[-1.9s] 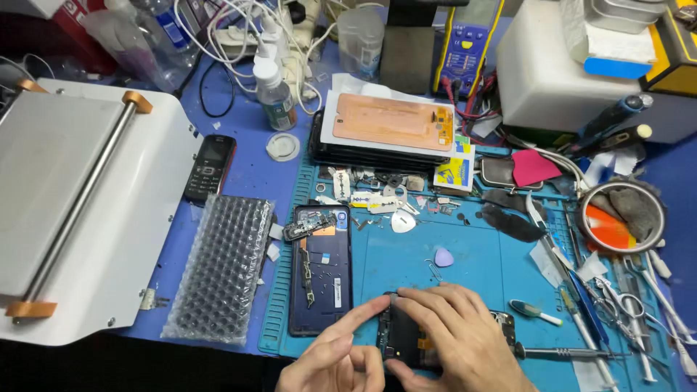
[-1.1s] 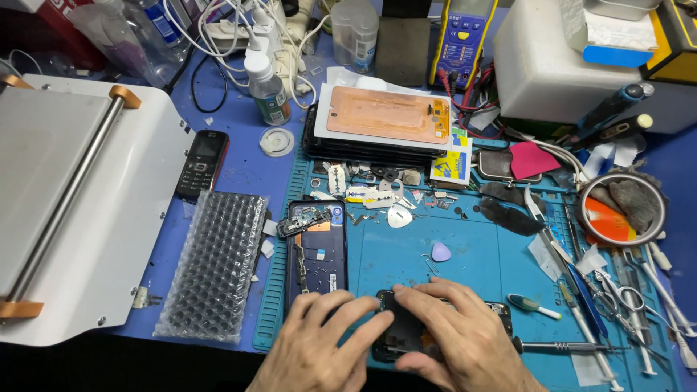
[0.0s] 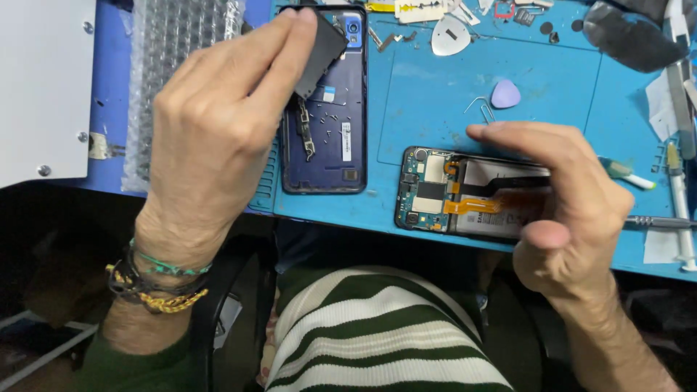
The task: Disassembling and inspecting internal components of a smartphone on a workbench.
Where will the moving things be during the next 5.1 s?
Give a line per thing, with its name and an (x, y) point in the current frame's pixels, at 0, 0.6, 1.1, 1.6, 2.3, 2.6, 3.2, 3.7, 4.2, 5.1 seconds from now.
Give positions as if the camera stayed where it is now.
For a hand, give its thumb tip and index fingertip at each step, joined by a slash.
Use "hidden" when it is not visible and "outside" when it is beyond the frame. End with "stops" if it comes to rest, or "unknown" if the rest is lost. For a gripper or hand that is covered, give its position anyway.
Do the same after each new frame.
black plastic motherboard cover: (318, 50) (316, 74) stops
metal spatula pry tool: hidden hidden hidden hidden hidden outside outside outside (573, 207) (542, 201)
left hand: (292, 66)/(311, 28) (454, 238)/(433, 146) (453, 240)/(431, 130) (446, 239)/(429, 137) (442, 242)/(429, 142) (436, 251)/(465, 170) (453, 256)/(473, 179) (443, 254)/(463, 172) (447, 209)/(448, 168) (435, 203)/(447, 179)
right hand: (536, 239)/(492, 137) (627, 195)/(618, 169) (485, 256)/(489, 229) (510, 216)/(510, 195) (506, 169)/(478, 157) outside outside outside (599, 219)/(582, 187) (552, 251)/(535, 194)

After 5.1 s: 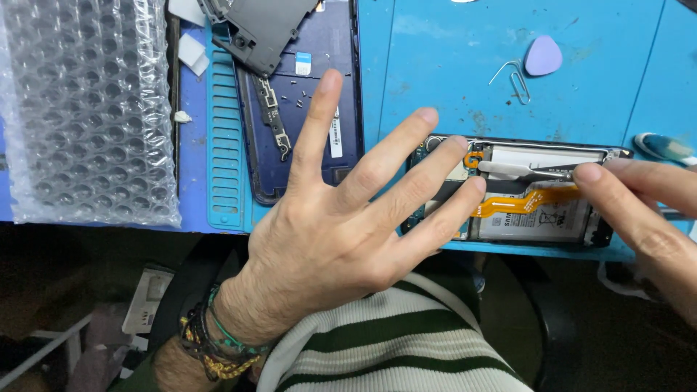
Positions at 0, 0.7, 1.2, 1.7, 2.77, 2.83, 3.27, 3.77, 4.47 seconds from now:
metal spatula pry tool: (566, 174) (564, 175) (629, 161) outside stops
left hand: (454, 202)/(476, 175) (454, 202)/(475, 175) (451, 197)/(468, 175) (454, 197)/(440, 200) (448, 189)/(437, 195) (449, 190)/(436, 197) (442, 199)/(457, 166) (471, 257)/(457, 159) (455, 248)/(457, 156)
right hand: (581, 240)/(569, 173) (596, 226)/(571, 173) unknown

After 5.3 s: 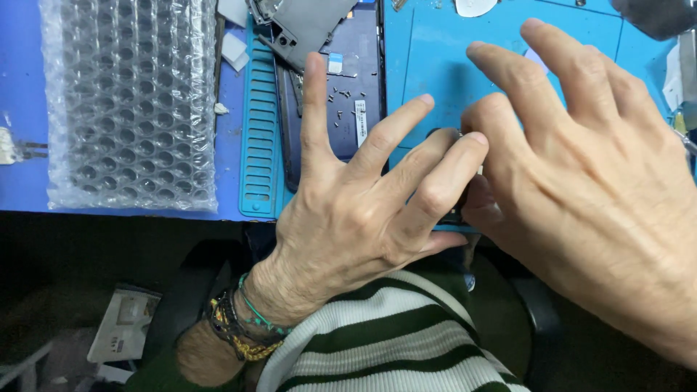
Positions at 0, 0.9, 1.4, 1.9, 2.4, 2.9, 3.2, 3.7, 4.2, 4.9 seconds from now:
dark precision screwdriver: (657, 202) (657, 202) (657, 202) (657, 202) outside (625, 150) (621, 144) (650, 152) (594, 150) (579, 155)
left hand: (492, 224)/(477, 136) (496, 246)/(470, 144) (478, 218)/(464, 157) (497, 223)/(462, 160) (500, 215)/(471, 148) (479, 212)/(464, 148) (480, 211)/(467, 147) (556, 196)/(595, 125) (586, 186)/(618, 96) (499, 232)/(499, 233)
right hand: (476, 178)/(493, 115) (557, 144)/(529, 89) (549, 203)/(538, 158) outside (662, 218)/(665, 186) (632, 127)/(635, 125) (623, 120)/(625, 118) (587, 172)/outside (608, 135)/outside (610, 133)/(664, 124)

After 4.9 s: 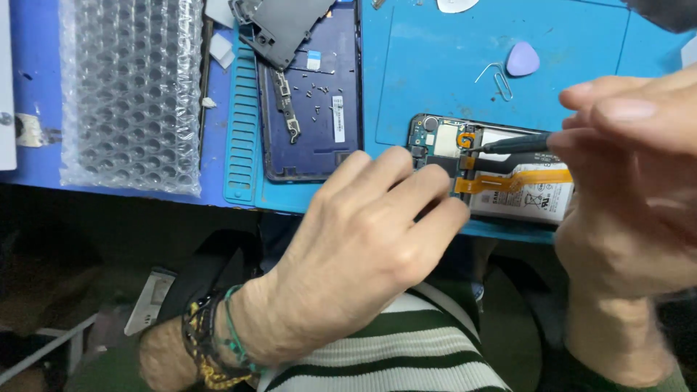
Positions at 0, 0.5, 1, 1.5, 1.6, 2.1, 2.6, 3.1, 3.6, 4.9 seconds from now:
dark precision screwdriver: (536, 143) (532, 138) (547, 119) (531, 139) (530, 137) (535, 136) (526, 142) (524, 133) (533, 122) (541, 135)
left hand: (442, 213)/(440, 213) (439, 206)/(437, 211) (442, 217)/(435, 204) (441, 206)/(434, 214) (446, 209)/(436, 222) (430, 223)/(422, 244) (429, 208)/(430, 215) (447, 212)/(448, 200) (440, 224)/(445, 213) (434, 262)/(438, 258)
right hand: (572, 122)/(612, 108) (553, 113)/(596, 98) (552, 143)/(592, 85) (572, 114)/(602, 93) (577, 118)/(605, 94) (588, 105)/(613, 79) (554, 124)/(578, 111) (556, 109)/(571, 93) (581, 99)/(594, 80) (589, 114)/(625, 72)

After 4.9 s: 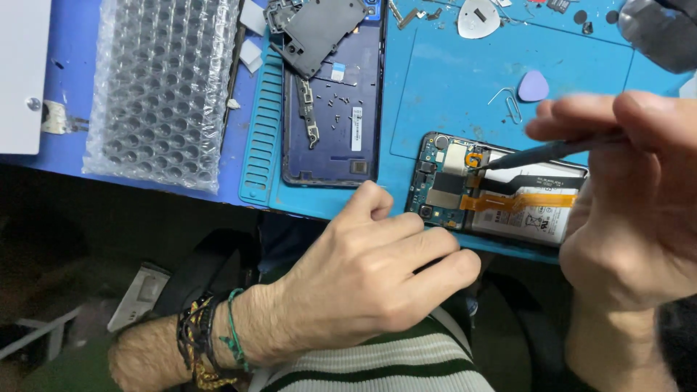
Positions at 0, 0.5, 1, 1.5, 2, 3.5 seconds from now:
dark precision screwdriver: (555, 150) (556, 155) (644, 189) (651, 238) stops
metal spatula pry tool: hidden hidden (691, 164) (691, 164) outside hidden
left hand: (455, 261)/(459, 258) (446, 249)/(452, 247) (475, 205)/(474, 159) (491, 213)/(491, 175) (485, 205)/(494, 174) (488, 202)/(496, 173)
right hand: (603, 133)/(642, 95) (606, 138)/(666, 83) (638, 198)/(635, 159) outside outside outside

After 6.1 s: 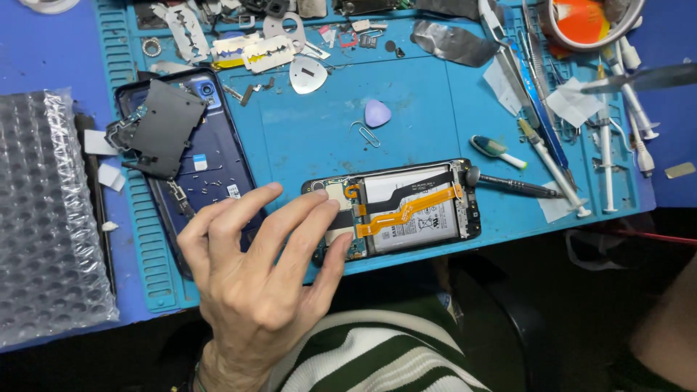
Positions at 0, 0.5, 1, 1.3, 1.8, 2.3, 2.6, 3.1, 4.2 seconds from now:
metal cross-lock tweezers: hidden (569, 283) (482, 287) (467, 307) (449, 187) (433, 197) (417, 209) (413, 208) (405, 211)
left hand: (343, 228)/(332, 201) (497, 262)/(497, 235) (398, 306)/(386, 253) (387, 329)/(378, 285) (268, 273)/(233, 247) (270, 242)/(265, 227) (296, 244)/(269, 211) (295, 239)/(269, 215) (293, 239)/(269, 219)

